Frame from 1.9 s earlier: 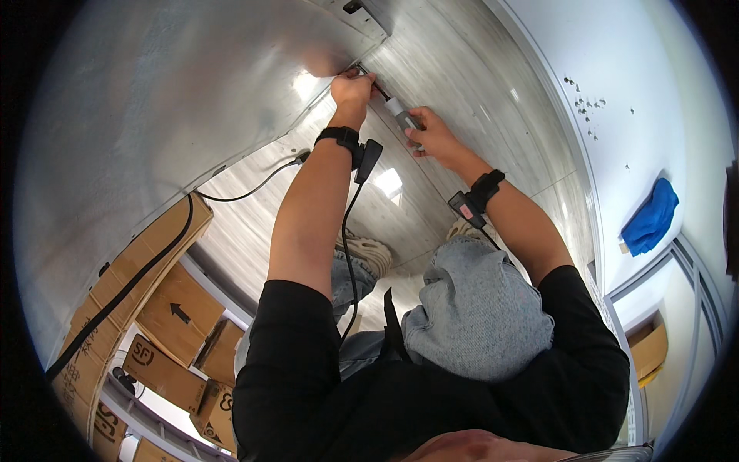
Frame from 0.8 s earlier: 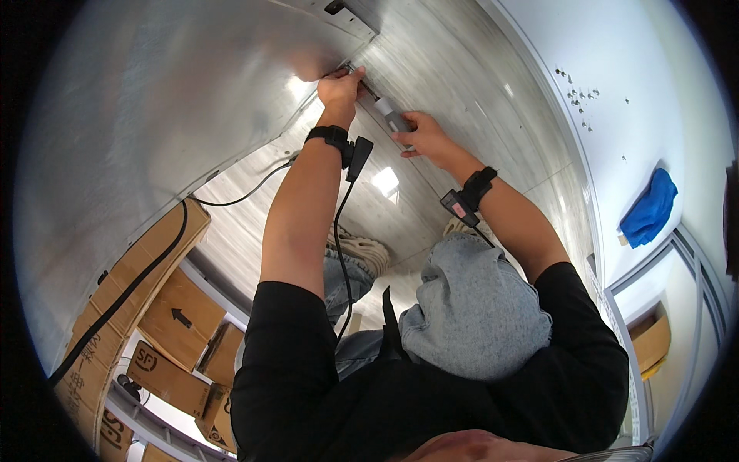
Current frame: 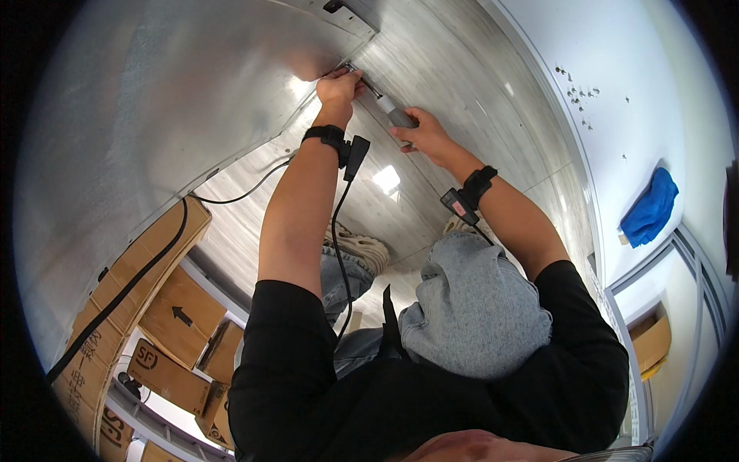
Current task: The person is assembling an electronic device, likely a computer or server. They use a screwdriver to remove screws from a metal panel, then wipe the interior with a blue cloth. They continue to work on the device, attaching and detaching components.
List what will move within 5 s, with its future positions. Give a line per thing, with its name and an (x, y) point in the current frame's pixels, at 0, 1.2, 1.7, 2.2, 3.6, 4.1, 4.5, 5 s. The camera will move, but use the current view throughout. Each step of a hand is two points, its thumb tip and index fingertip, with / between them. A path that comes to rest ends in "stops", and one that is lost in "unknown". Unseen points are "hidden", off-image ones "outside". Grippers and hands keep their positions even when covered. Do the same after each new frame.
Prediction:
gray-handled screwdriver: (388, 106) (520, 154) (516, 149) (434, 116) (346, 147) stops
left hand: (360, 71)/(352, 71) (528, 59)/(522, 57) (541, 55)/(540, 45) (358, 101)/(370, 100) (312, 109)/(315, 104) stops
right hand: (391, 130)/(395, 119) (521, 176)/(519, 158) (518, 171)/(515, 154) (447, 136)/(445, 126) (356, 161)/(361, 157) stops

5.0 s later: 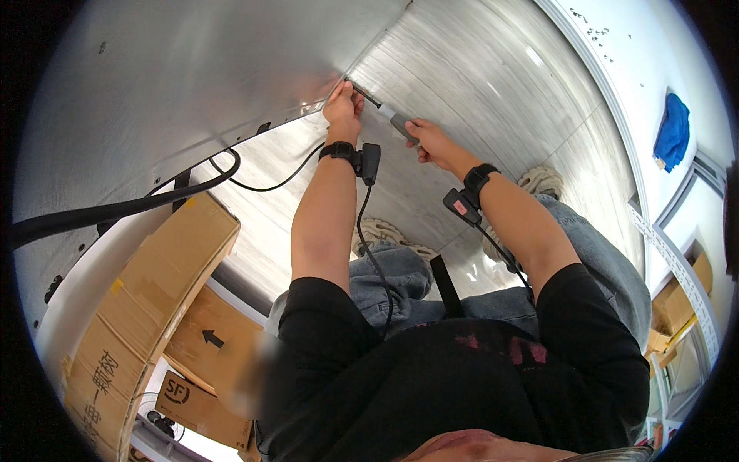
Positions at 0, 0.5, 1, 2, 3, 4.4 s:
left hand: (350, 82)/(348, 81) (360, 85)/(353, 84) (367, 89)/(365, 91) (377, 90)/(378, 99) (372, 92)/(377, 102) (356, 92)/(360, 90)
right hand: (408, 123)/(404, 130) (402, 130)/(405, 130) (402, 129)/(404, 126) (402, 133)/(412, 110) (393, 135)/(402, 118) (402, 145)/(405, 123)

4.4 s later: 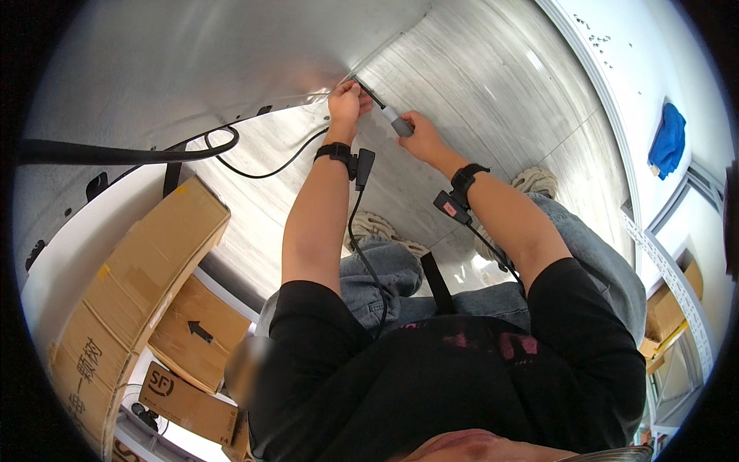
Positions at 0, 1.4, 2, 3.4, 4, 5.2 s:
gray-handled screwdriver: (394, 118) (388, 112) (390, 110) (386, 116) (395, 118) (395, 81)
left hand: (355, 85)/(359, 83) (343, 76)/(350, 76) (344, 74)/(350, 76) (346, 75)/(352, 75) (347, 80)/(354, 79) (365, 98)/(371, 98)
right hand: (398, 139)/(402, 118) (394, 136)/(401, 114) (401, 134)/(405, 112) (386, 134)/(395, 117) (399, 137)/(403, 123) (373, 96)/(384, 87)

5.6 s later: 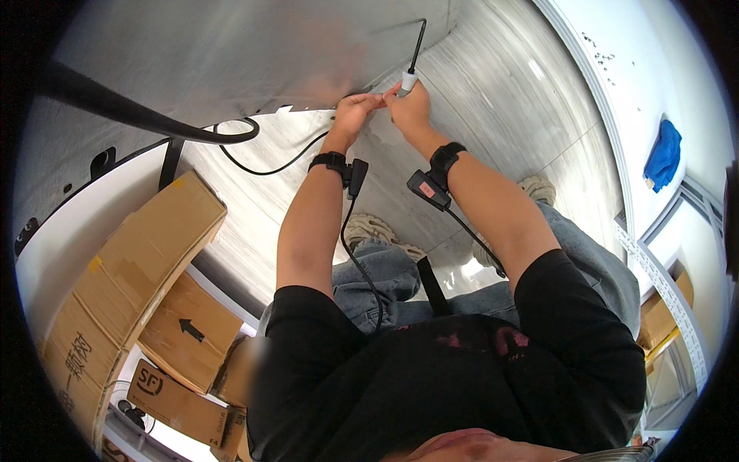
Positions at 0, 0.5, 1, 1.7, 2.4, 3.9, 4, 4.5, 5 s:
gray-handled screwdriver: (409, 82) (447, 64) (589, 66) (591, 42) (602, 33) outside outside outside outside
left hand: (377, 96)/(382, 97) (401, 55)/(395, 57) (421, 24)/(391, 33) (416, 28)/(382, 41) (413, 31)/(389, 34) (397, 37)/(398, 43) (400, 40)/(399, 47) (379, 114)/(382, 130) (338, 108)/(331, 110)
right hand: (386, 94)/(395, 92) (421, 71)/(430, 71) (570, 58)/(578, 64) (583, 47)/(591, 49) (587, 26)/(592, 30) outside outside outside outside

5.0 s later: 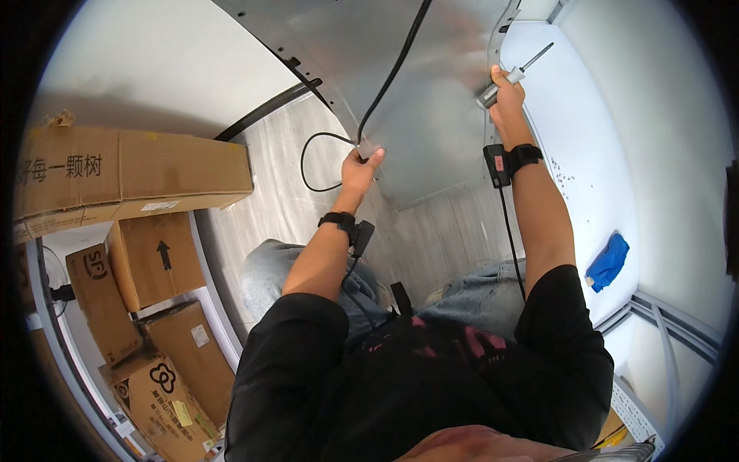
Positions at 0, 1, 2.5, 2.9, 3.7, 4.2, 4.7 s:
gray-handled screwdriver: (513, 77) (532, 102) (653, 98) (672, 113) (709, 178) (701, 212) (687, 213)
silver metal panel with round vent: (410, 58) (410, 58) (501, 75) (512, 81) (561, 112) (568, 112) (581, 103)
left hand: (382, 152)/(375, 153) (369, 134)/(380, 151) (408, 93)/(410, 113) (420, 81)/(430, 93) (443, 178)/(438, 182) (454, 159)/(459, 165) (449, 90)/(450, 98)
right hand: (492, 67)/(496, 71) (513, 89)/(514, 93) (642, 82)/(638, 76) (659, 83)/(662, 82) (703, 141)/(701, 144) (700, 180)/(698, 182) (688, 187)/(684, 188)

